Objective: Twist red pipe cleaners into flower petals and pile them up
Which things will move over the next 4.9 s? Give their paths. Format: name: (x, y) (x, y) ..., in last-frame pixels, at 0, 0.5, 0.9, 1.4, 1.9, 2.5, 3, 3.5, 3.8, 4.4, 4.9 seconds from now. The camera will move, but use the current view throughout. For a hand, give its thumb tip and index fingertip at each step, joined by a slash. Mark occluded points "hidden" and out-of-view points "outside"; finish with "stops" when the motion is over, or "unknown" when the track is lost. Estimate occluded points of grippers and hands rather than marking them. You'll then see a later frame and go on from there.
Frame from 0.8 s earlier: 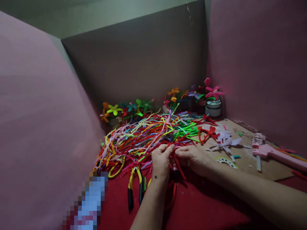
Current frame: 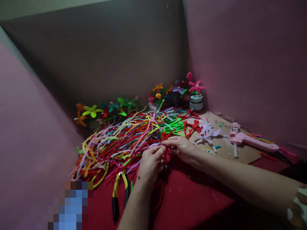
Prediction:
left hand: (166, 146)/(166, 151) (168, 149)/(168, 159) (167, 149)/(166, 159) (167, 152)/(170, 145) (172, 154)/(175, 153) (163, 151)/(164, 150) (162, 153)/(164, 154) (160, 151)/(162, 152) (161, 152)/(160, 148) (163, 148)/(155, 140) (164, 147)/(158, 150)
right hand: (164, 144)/(166, 145) (163, 142)/(167, 146) (162, 145)/(166, 148) (167, 139)/(170, 139) (165, 142)/(169, 143) (166, 145)/(169, 148) (166, 148)/(162, 151) (165, 148)/(161, 151) (166, 149)/(160, 151) (167, 145)/(168, 147) (164, 149)/(166, 151)

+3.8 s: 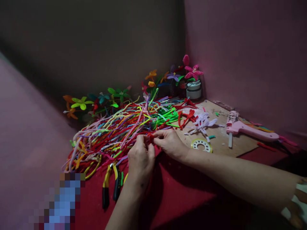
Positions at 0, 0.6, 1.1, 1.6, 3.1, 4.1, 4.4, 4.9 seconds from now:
left hand: (150, 144)/(150, 140) (152, 140)/(143, 132) (152, 139)/(146, 142) (151, 142)/(148, 142) (151, 142)/(152, 145) (157, 144)/(151, 152) (151, 141)/(150, 147) (150, 142)/(148, 146)
right hand: (156, 141)/(150, 143) (157, 136)/(156, 139) (153, 141)/(155, 143) (152, 143)/(151, 141) (153, 131)/(154, 136) (152, 132)/(158, 137) (150, 136)/(153, 140) (150, 138)/(154, 137)

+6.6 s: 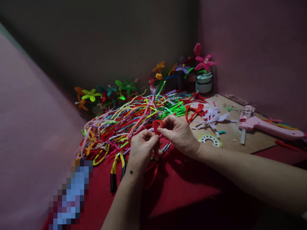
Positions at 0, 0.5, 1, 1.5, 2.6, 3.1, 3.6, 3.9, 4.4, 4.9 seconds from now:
red pipe cleaner petal: (158, 127) (157, 125) (154, 128) (161, 130) (160, 133) (155, 129) (152, 139) (152, 140) (151, 144) (156, 130)
left hand: (160, 136)/(158, 140) (158, 132)/(154, 132) (159, 132)/(156, 133) (162, 135)/(160, 138) (163, 138)/(161, 140) (160, 136)/(156, 141) (151, 133)/(152, 132) (152, 133)/(153, 137) (153, 136)/(150, 142) (158, 138)/(155, 143)
right hand: (159, 129)/(163, 129) (158, 130)/(158, 133) (156, 129)/(160, 134) (159, 122)/(162, 130) (157, 126)/(160, 131) (155, 130)/(156, 136) (153, 139)/(158, 147) (152, 139)/(158, 146) (152, 146)/(157, 150) (156, 132)/(159, 136)

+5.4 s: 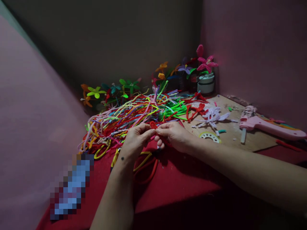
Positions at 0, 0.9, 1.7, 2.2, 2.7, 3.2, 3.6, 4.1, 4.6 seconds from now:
red pipe cleaner petal: (153, 127) (151, 128) (149, 128) (151, 126) (153, 127) (152, 126) (154, 132) (149, 136) (152, 134)
right hand: (155, 132)/(156, 135) (152, 136)/(156, 140) (154, 135)/(158, 134) (155, 132)/(156, 136) (159, 131)/(163, 139) (153, 135)/(158, 141) (155, 139)/(159, 142) (154, 141)/(161, 145) (154, 135)/(159, 141)

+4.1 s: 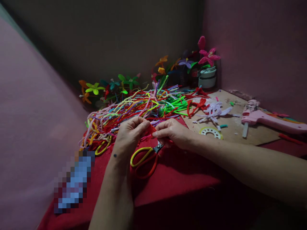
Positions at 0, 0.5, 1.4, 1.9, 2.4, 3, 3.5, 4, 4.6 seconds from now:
red pipe cleaner petal: (149, 132) (152, 130) (156, 123) (157, 121) (161, 120) (162, 119) (161, 120) (157, 129) (154, 131)
left hand: (151, 123)/(150, 128) (154, 123)/(155, 124) (156, 121)/(157, 125) (159, 127)/(154, 125) (164, 127)/(160, 130) (159, 124)/(157, 128) (163, 127)/(161, 123) (158, 126)/(159, 122) (158, 124)/(158, 127)
right hand: (154, 136)/(161, 140) (154, 130)/(159, 136) (156, 127)/(159, 131) (158, 126)/(162, 128) (157, 123)/(164, 126) (158, 122)/(162, 125) (156, 122)/(161, 127) (159, 134)/(164, 135) (155, 134)/(161, 137)

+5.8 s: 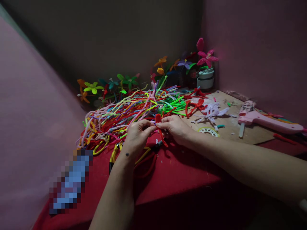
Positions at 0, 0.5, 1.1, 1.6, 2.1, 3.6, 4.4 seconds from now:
red pipe cleaner petal: (159, 123) (165, 115) (167, 110) (166, 111) (162, 115) (159, 120) (155, 121)
scissors with red and yellow handles: (149, 154) (149, 154) (149, 154) (146, 154) (142, 143) (153, 138) (147, 148)
left hand: (159, 127)/(157, 129) (164, 125)/(164, 131) (144, 145)/(143, 147) (140, 163)/(143, 156) (140, 146)/(142, 136) (149, 141)/(148, 141) (148, 134)/(147, 132)
right hand: (156, 125)/(162, 130) (161, 114)/(164, 119) (164, 111)/(167, 114) (164, 112)/(167, 112) (161, 117)/(164, 117) (155, 126)/(160, 124) (153, 125)/(157, 129)

